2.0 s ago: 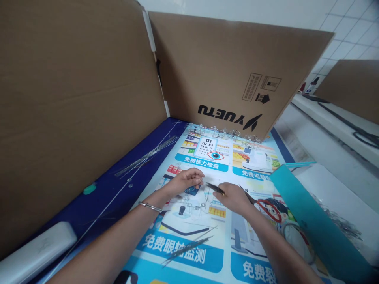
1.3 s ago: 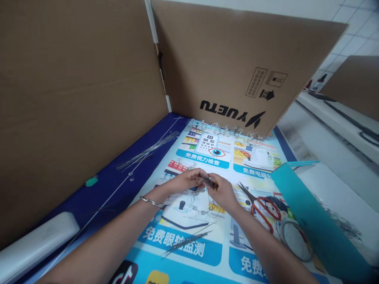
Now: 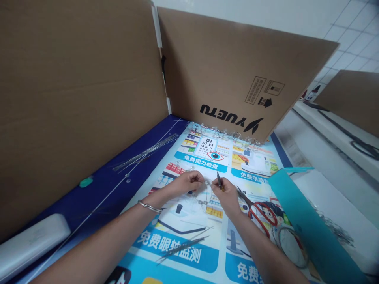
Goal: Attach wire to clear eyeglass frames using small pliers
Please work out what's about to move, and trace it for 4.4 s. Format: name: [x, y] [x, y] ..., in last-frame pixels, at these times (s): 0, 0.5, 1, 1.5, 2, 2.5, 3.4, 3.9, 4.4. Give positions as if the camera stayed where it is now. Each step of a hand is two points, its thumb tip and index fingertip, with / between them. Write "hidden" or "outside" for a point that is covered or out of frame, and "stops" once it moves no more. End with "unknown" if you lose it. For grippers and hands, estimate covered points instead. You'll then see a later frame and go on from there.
small yellow-handled pliers: [220, 183] [219, 182] [216, 183] [217, 184] [216, 185] [215, 184] [214, 187] stops
left hand: [202, 185]/[203, 184] [203, 184]/[202, 182] [202, 178]/[201, 176] [202, 181]/[205, 181] [202, 182]/[205, 183] [199, 177]/[201, 179] [203, 186]/[204, 188] [204, 188]/[205, 190] unknown
right hand: [214, 185]/[214, 184] [214, 185]/[214, 185] [211, 187]/[212, 187] [211, 186]/[212, 187] [210, 188]/[211, 188] [218, 187]/[219, 188] [222, 187]/[220, 188] [223, 187]/[220, 187] [220, 190]/[220, 190]

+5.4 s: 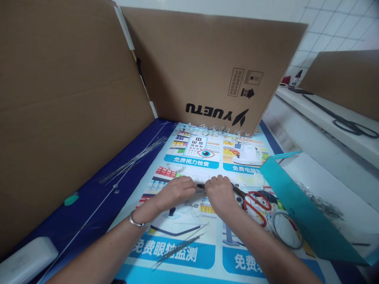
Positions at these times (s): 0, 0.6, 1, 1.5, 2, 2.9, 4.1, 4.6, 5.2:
small yellow-handled pliers: [203, 186] [203, 186] [204, 187] [205, 186] [208, 179] [203, 182] [207, 182] stops
clear eyeglass frames: [197, 196] [197, 197] [197, 197] [196, 195] [196, 191] [195, 191] [194, 186] stops
left hand: [196, 192]/[192, 196] [196, 192]/[193, 196] [196, 193]/[192, 196] [194, 189]/[193, 193] [192, 186]/[196, 186] [193, 188]/[198, 182] [188, 182]/[191, 183] [182, 176]/[186, 176] [181, 178]/[185, 177]
right hand: [211, 187]/[211, 188] [211, 187]/[211, 188] [213, 188]/[212, 189] [214, 187]/[213, 188] [203, 181]/[208, 185] [201, 185]/[202, 185] [205, 185]/[209, 185] stops

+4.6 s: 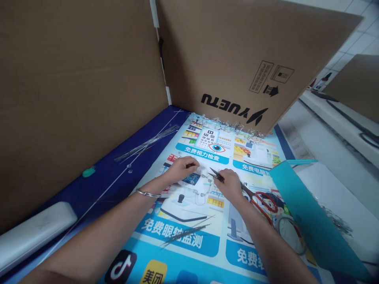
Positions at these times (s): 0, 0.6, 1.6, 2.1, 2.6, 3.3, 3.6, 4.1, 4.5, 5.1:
small yellow-handled pliers: [219, 177] [219, 177] [219, 176] [218, 177] [212, 181] [231, 166] [227, 170] [216, 179] [218, 179] [231, 178]
clear eyeglass frames: [204, 177] [203, 178] [203, 178] [202, 179] [204, 188] [209, 176] [209, 177] [206, 180] [207, 182] [206, 175]
left hand: [195, 167]/[199, 167] [194, 168]/[198, 168] [194, 169]/[199, 170] [194, 169]/[199, 170] [206, 182]/[210, 180] [204, 174]/[206, 174] [204, 174]/[205, 177] [204, 171]/[205, 174] [204, 174]/[204, 178] [199, 166]/[202, 168]
right hand: [215, 178]/[221, 181] [214, 178]/[220, 181] [214, 178]/[220, 180] [214, 178]/[220, 181] [210, 182]/[211, 182] [226, 169]/[222, 168] [222, 173]/[220, 172] [211, 184]/[218, 189] [212, 181]/[214, 186] [226, 170]/[218, 180]

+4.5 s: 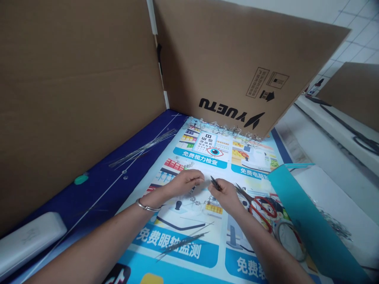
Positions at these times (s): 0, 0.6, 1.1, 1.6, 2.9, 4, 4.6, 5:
small yellow-handled pliers: [216, 185] [230, 185] [209, 204] stops
clear eyeglass frames: [205, 188] [204, 181] [211, 182] [212, 184] [208, 185] [212, 184] stops
left hand: [203, 180]/[202, 184] [198, 172]/[200, 173] [199, 179]/[202, 179] [200, 180]/[203, 180] [203, 175]/[203, 181] [201, 177]/[203, 179] stops
right hand: [211, 187]/[213, 192] [225, 176]/[216, 186] [204, 191]/[200, 206] [203, 192]/[199, 209] [203, 193]/[201, 205] [205, 194]/[203, 210] stops

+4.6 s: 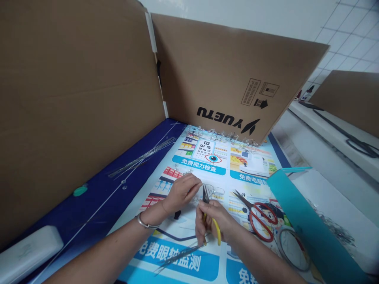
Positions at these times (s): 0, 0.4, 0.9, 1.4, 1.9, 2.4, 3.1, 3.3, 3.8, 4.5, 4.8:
small yellow-handled pliers: [208, 211] [208, 212] [208, 213] [209, 213] [210, 211] [201, 220] [208, 213] stops
clear eyeglass frames: [210, 191] [210, 191] [211, 192] [210, 191] [209, 191] [201, 181] [209, 192] stops
left hand: [200, 186]/[202, 187] [200, 187]/[202, 188] [199, 188]/[202, 188] [199, 189]/[201, 189] [198, 187]/[201, 188] [191, 174]/[193, 177] [199, 188]/[201, 188] [199, 189]/[201, 188] [198, 188]/[201, 189] [197, 184]/[199, 185] [198, 188]/[202, 188]
right hand: [202, 202]/[199, 216] [202, 201]/[200, 217] [203, 200]/[200, 215] [204, 202]/[202, 218] [203, 206]/[202, 218] [193, 218]/[193, 230] [200, 207]/[199, 219] [201, 206]/[200, 220] [201, 207]/[199, 220] [199, 209]/[194, 217] [199, 209]/[195, 218]

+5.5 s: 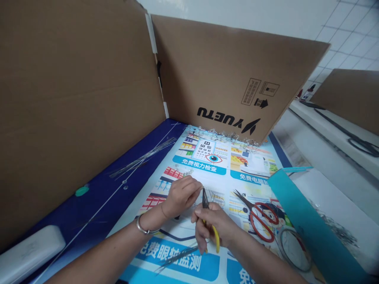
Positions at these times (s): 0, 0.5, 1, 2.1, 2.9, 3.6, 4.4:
small yellow-handled pliers: [207, 215] [207, 212] [206, 212] [225, 190] [224, 189] [218, 191] [215, 194]
clear eyeglass frames: [210, 194] [210, 193] [210, 194] [198, 185] [205, 190] [202, 195] [204, 194]
left hand: [199, 189]/[202, 190] [201, 184]/[202, 187] [199, 181]/[200, 186] [188, 172]/[190, 176] [200, 180]/[200, 185] [202, 185]/[201, 190] [203, 186]/[204, 190]
right hand: [198, 209]/[194, 219] [197, 209]/[195, 220] [197, 212]/[194, 219] [219, 188]/[213, 189] [216, 186]/[212, 185] [210, 192]/[207, 197] [209, 195]/[208, 191]

